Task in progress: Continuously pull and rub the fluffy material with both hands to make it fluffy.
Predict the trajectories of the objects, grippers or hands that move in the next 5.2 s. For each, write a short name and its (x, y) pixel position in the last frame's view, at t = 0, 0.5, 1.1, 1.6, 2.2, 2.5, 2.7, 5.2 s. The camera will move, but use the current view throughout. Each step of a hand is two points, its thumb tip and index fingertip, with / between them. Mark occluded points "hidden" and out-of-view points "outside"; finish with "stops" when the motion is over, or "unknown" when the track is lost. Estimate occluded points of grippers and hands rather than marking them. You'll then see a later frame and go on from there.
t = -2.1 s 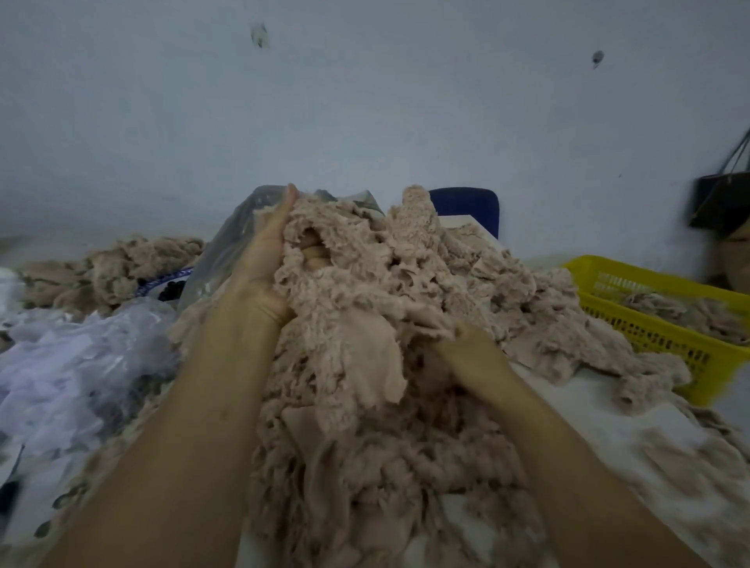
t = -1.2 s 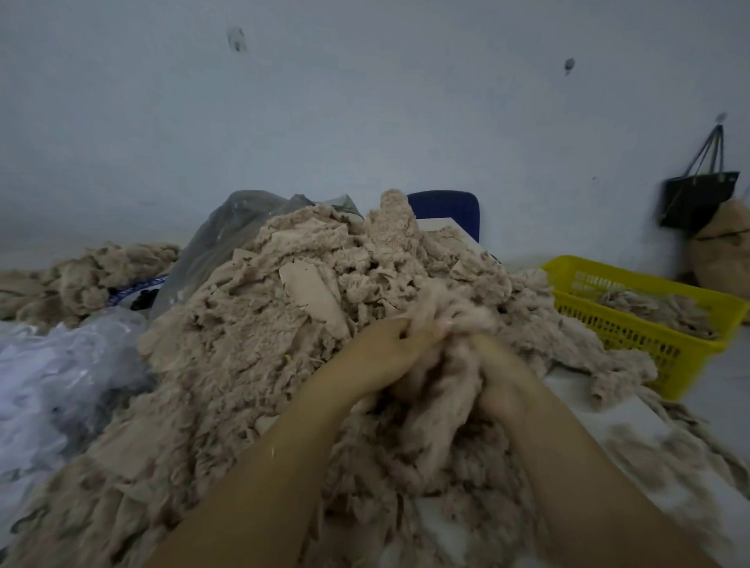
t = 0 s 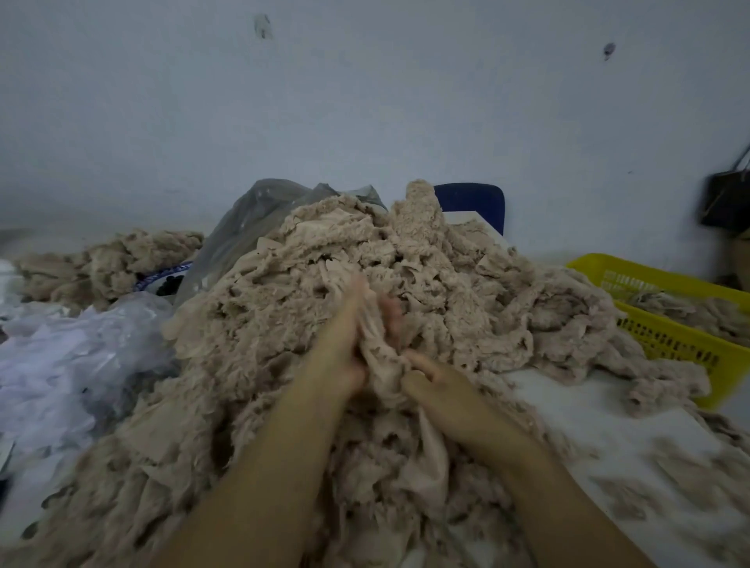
beige plush fabric piece: (393, 375) (435, 362) (424, 372) (437, 372) (429, 365) (433, 354) (419, 365) hidden
left hand: (365, 274)/(393, 300) (352, 311)/(342, 337) (317, 317)/(311, 322) (435, 346)/(434, 348) (439, 348)/(446, 350) (429, 365)/(434, 373) (383, 340)/(397, 348) unknown
right hand: (399, 376)/(377, 372) (497, 317)/(482, 313) (511, 345)/(497, 330) (467, 334)/(453, 329) (449, 324)/(434, 321) (479, 315)/(468, 302) (514, 329)/(511, 310) unknown

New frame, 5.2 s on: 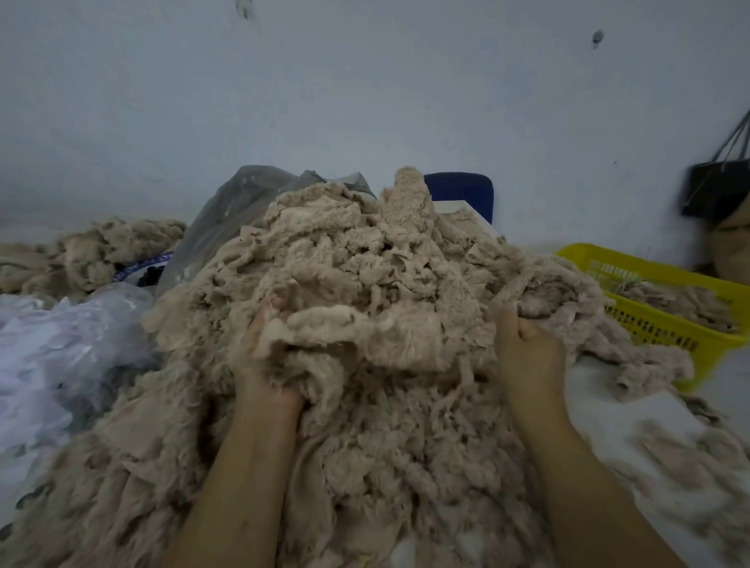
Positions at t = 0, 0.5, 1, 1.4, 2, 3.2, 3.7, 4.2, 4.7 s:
beige plush fabric piece: hidden hidden (349, 322) (372, 352) (348, 348) (362, 361) (372, 339) (318, 338) (391, 338)

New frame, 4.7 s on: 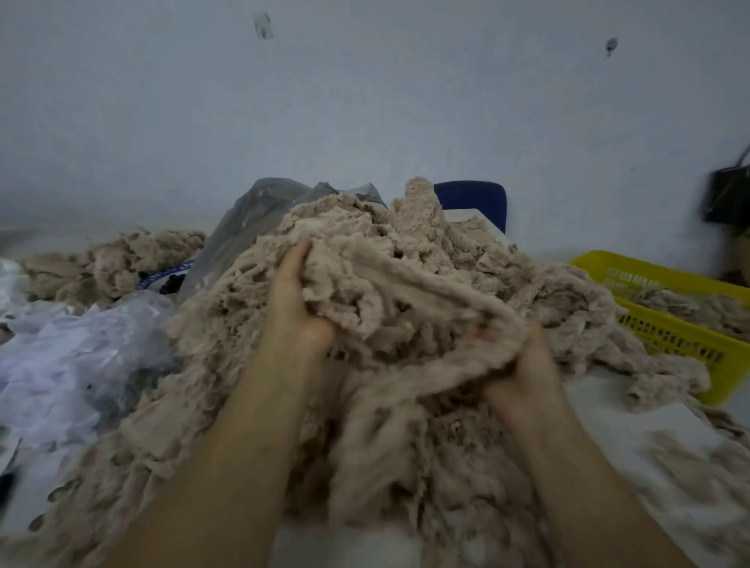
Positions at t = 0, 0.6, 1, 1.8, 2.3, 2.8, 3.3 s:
beige plush fabric piece: (398, 345) (418, 371) (370, 349) (390, 343) (399, 333) (407, 324) (428, 370)
left hand: (318, 236)/(347, 236) (453, 313)/(459, 335) (322, 270)/(351, 253) (420, 306)/(428, 312) unknown
right hand: (504, 313)/(496, 314) (432, 322)/(410, 316) (411, 325)/(430, 362) (411, 317)/(425, 259) unknown

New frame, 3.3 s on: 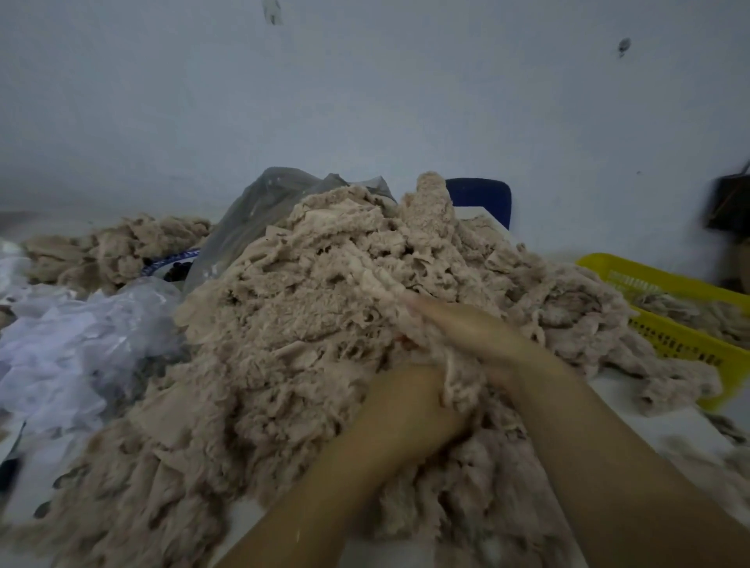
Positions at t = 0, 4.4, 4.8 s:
beige plush fabric piece: (445, 369) hidden (407, 305)
right hand: (401, 296)/(393, 316) (473, 299)/(485, 337) (452, 278)/(428, 266)

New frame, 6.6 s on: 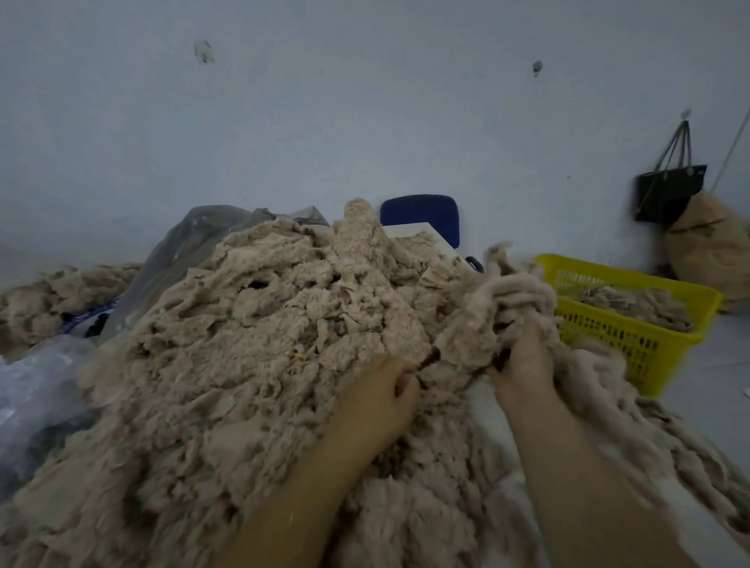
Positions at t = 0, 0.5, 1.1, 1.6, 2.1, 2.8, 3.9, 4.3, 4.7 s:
beige plush fabric piece: (498, 322) (563, 314) hidden hidden hidden hidden hidden hidden hidden
beige plush fabric piece: (516, 316) (578, 322) hidden hidden hidden hidden hidden hidden hidden
beige plush fabric piece: (416, 492) (416, 492) (330, 415) (286, 387) (329, 417) (382, 388) (299, 387) (264, 417) (279, 380)
left hand: (416, 372)/(420, 365) (409, 390)/(415, 390) (262, 313)/(259, 305) (254, 310)/(262, 330) (262, 341)/(266, 353) (381, 435)/(384, 414) (356, 334)/(362, 323) (287, 277)/(303, 296) (210, 303)/(232, 300)
right hand: (521, 317)/(494, 322) (483, 297)/(470, 303) (375, 316)/(364, 312) (357, 372)/(374, 354) (415, 306)/(404, 315) (412, 294)/(396, 299) (322, 213)/(309, 239) (275, 321)/(289, 310) (420, 291)/(398, 327)

